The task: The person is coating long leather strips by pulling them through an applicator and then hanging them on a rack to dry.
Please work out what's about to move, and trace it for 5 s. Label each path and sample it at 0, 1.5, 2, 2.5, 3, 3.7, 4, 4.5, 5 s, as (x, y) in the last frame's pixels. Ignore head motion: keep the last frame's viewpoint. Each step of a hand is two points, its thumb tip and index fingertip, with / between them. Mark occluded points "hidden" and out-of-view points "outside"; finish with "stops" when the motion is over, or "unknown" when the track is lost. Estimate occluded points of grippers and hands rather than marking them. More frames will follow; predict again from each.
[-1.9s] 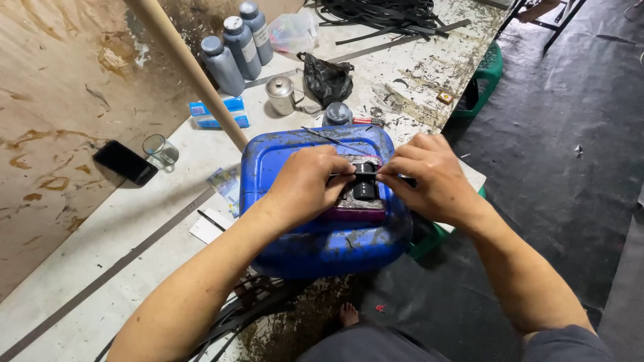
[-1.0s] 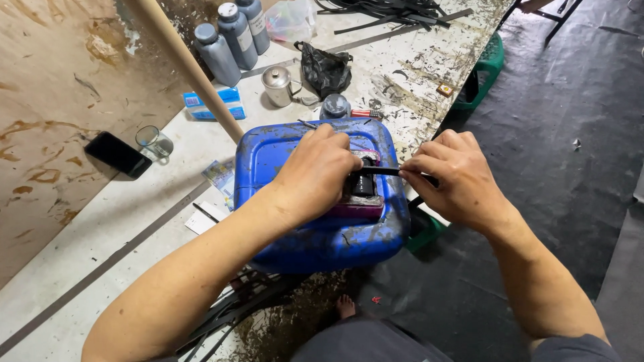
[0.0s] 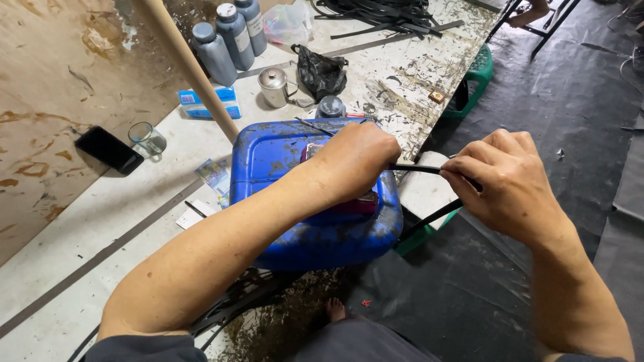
long black leather strip: (418, 168) (415, 152) (411, 152) (422, 154) (434, 180) (421, 290) outside outside outside
left hand: (362, 161)/(372, 168) (388, 160)/(387, 157) (383, 161)/(386, 155) (392, 160)/(394, 156) (407, 183)/(414, 178) (414, 295)/(418, 310) outside outside outside
right hand: (446, 166)/(448, 172) (441, 157)/(448, 165) (436, 158)/(439, 166) (447, 166)/(454, 169) (459, 202)/(461, 205) (445, 303)/(444, 304) outside outside outside

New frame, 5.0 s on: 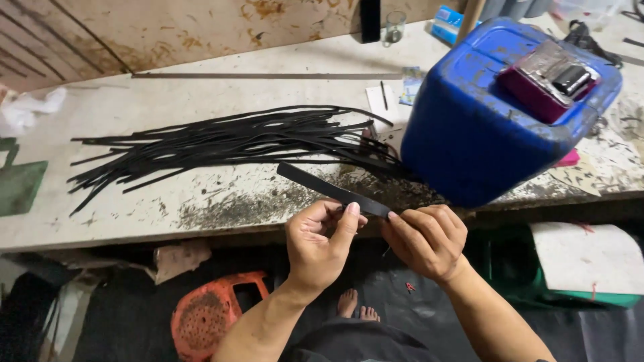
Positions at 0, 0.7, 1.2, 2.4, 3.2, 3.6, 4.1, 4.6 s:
long black leather strip: (366, 204) (290, 247) (220, 287) (162, 323) (154, 330) (151, 335) (159, 333) (153, 334)
left hand: (357, 204)/(360, 217) (272, 260)/(284, 269) (207, 308)/(213, 306) (151, 340)/(166, 337) (136, 356)/(156, 355) (137, 356)/outside (144, 355)/outside outside
right hand: (385, 220)/(390, 217) (335, 237)/(321, 258) (241, 279)/(247, 287) (178, 316)/(178, 325) (179, 310)/(184, 324) (172, 319)/(175, 328) (178, 322)/(178, 329) (184, 313)/(187, 322)

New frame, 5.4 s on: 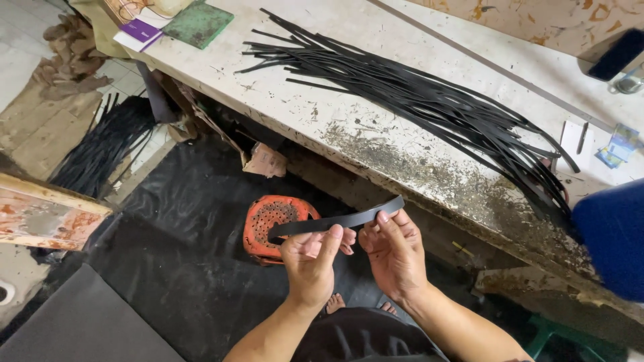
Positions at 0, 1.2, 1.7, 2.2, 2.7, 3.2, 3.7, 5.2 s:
long black leather strip: (356, 218) (341, 202) (334, 202) (329, 198) (335, 181) (291, 175) (274, 118) outside
left hand: (339, 230)/(344, 244) (307, 220)/(315, 222) (297, 222)/(303, 226) (272, 229)/(277, 244) (250, 228)/(255, 231) (237, 209)/(240, 211) (230, 144)/(232, 150) outside
right hand: (381, 216)/(380, 225) (376, 190)/(377, 196) (379, 191)/(380, 198) (403, 179)/(399, 184) (413, 169)/(415, 182) (345, 161)/(352, 172) (326, 101)/(333, 109) outside

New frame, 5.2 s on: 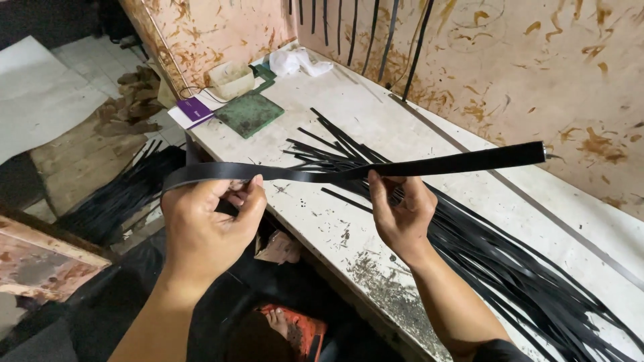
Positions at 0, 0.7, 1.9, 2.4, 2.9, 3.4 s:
long black leather strip: (317, 177) (291, 70) outside outside outside outside
left hand: (253, 176)/(253, 190) (229, 62)/(223, 75) outside outside outside outside
right hand: (373, 174)/(373, 179) (356, 77)/(360, 80) outside outside outside outside

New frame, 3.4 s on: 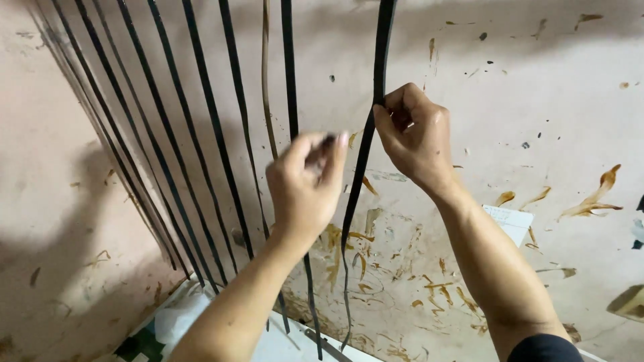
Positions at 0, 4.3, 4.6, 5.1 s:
long black leather strip: (362, 161) (343, 137) (351, 336) (351, 336)
left hand: (347, 145)/(343, 159) (336, 135)/(328, 107) (340, 215)/(333, 183) outside
right hand: (379, 110)/(392, 119) (374, 33)/(375, 40) (380, 175)/(382, 184) outside

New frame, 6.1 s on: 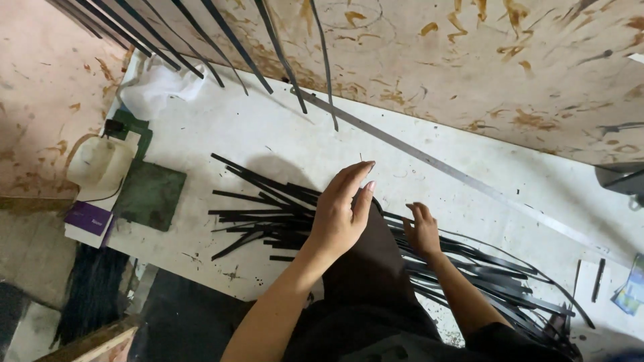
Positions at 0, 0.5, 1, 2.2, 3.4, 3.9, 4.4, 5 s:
long black leather strip: hidden hidden hidden hidden (490, 298) (536, 356) outside outside
left hand: (372, 185)/(374, 163) (388, 190)/(388, 169) (382, 219)/(382, 201) outside outside outside/(542, 359) outside outside
right hand: (406, 221)/(409, 207) (395, 273)/(422, 244) (395, 278)/(424, 240) (447, 304)/(447, 307) (488, 304)/(495, 302) (521, 347)/(534, 346) outside outside

